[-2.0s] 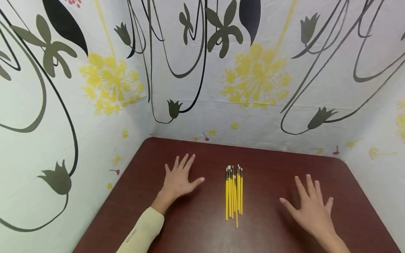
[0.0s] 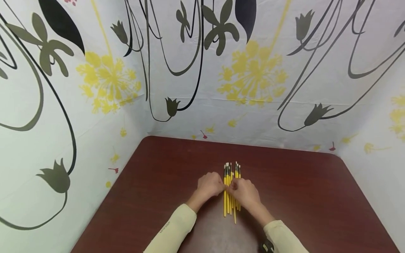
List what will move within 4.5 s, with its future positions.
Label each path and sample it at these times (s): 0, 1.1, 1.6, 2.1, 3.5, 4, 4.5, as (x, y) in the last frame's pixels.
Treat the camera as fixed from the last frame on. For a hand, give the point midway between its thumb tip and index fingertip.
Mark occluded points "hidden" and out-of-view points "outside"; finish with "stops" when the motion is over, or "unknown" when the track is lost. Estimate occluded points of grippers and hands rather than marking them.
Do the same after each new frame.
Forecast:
thick yellow paintbrush: (225, 190) (221, 189) (221, 189) (223, 185) (219, 159) stops
thick yellow paintbrush: (228, 188) (226, 188) (226, 188) (228, 182) (226, 160) (223, 159) (222, 157)
left hand: (227, 190) (223, 187) (224, 188) (225, 184) (223, 158) stops
right hand: (233, 190) (231, 193) (231, 194) (235, 190) (231, 167) (227, 164) (228, 163)

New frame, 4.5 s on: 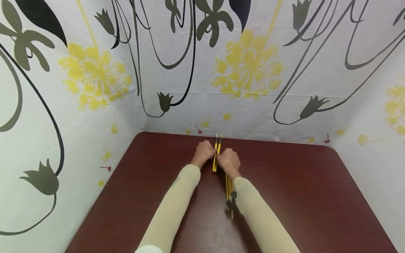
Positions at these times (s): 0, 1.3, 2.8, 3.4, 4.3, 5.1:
left hand: (218, 153) (216, 155) (222, 155) (229, 169) (229, 177) (229, 179)
right hand: (223, 159) (221, 162) (239, 163) (243, 172) (243, 178) (244, 180)

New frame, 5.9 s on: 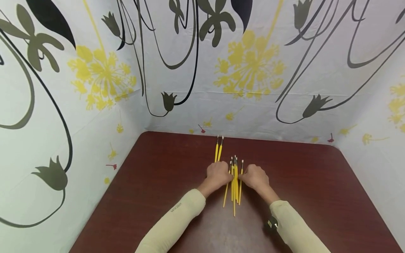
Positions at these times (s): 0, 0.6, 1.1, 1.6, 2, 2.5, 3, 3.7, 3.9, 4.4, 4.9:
thin yellow paintbrush: (228, 183) (226, 185) (218, 185) (209, 191) (207, 197) stops
thin yellow paintbrush: (241, 183) (238, 183) (227, 186) (218, 193) (215, 199) stops
left hand: (232, 177) (231, 177) (223, 178) (212, 183) (212, 190) (211, 191) (212, 189) (216, 179) (221, 174) (233, 171) (236, 178)
right hand: (247, 179) (244, 179) (234, 181) (224, 188) (222, 193) (222, 193) (219, 192) (225, 184) (230, 179) (241, 172) (242, 178)

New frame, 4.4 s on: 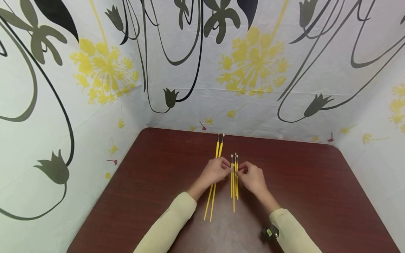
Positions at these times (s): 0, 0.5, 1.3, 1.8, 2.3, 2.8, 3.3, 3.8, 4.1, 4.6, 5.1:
thin yellow paintbrush: (232, 176) (233, 176) (233, 176) (232, 176) (232, 176) (232, 176) (231, 177) (224, 181) (219, 189) (217, 195) (216, 196)
thin yellow paintbrush: (237, 177) (238, 177) (240, 178) (241, 178) (241, 179) (243, 179) (239, 179) (231, 185) (226, 191) (224, 195) (224, 197)
left hand: (234, 168) (237, 176) (235, 174) (236, 174) (237, 174) (238, 176) (235, 179) (225, 184) (221, 189) (218, 193) (219, 192)
right hand: (242, 170) (243, 175) (245, 179) (246, 180) (246, 181) (248, 182) (244, 180) (237, 187) (232, 192) (230, 197) (230, 198)

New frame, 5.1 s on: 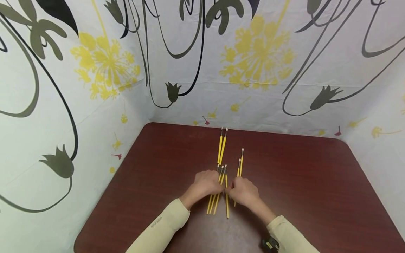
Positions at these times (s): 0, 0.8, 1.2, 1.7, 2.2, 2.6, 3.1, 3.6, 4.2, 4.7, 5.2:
left hand: (222, 187) (221, 185) (221, 182) (231, 174) (238, 171) (243, 173) (241, 172) (239, 174) stops
right hand: (233, 193) (232, 195) (231, 196) (232, 185) (247, 168) (248, 163) (247, 161) (247, 164) (250, 171) (249, 172) (247, 174)

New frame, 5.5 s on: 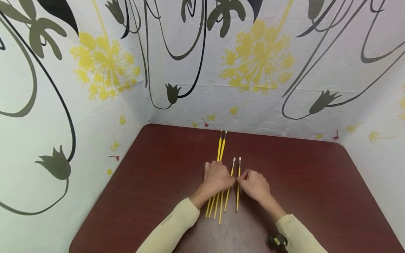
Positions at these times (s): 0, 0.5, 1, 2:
thin yellow paintbrush: (230, 185) (226, 192) (223, 195) (223, 194)
thin yellow paintbrush: (239, 185) (235, 194) (232, 196) (228, 196)
right hand: (244, 180) (240, 189) (237, 192) (238, 196)

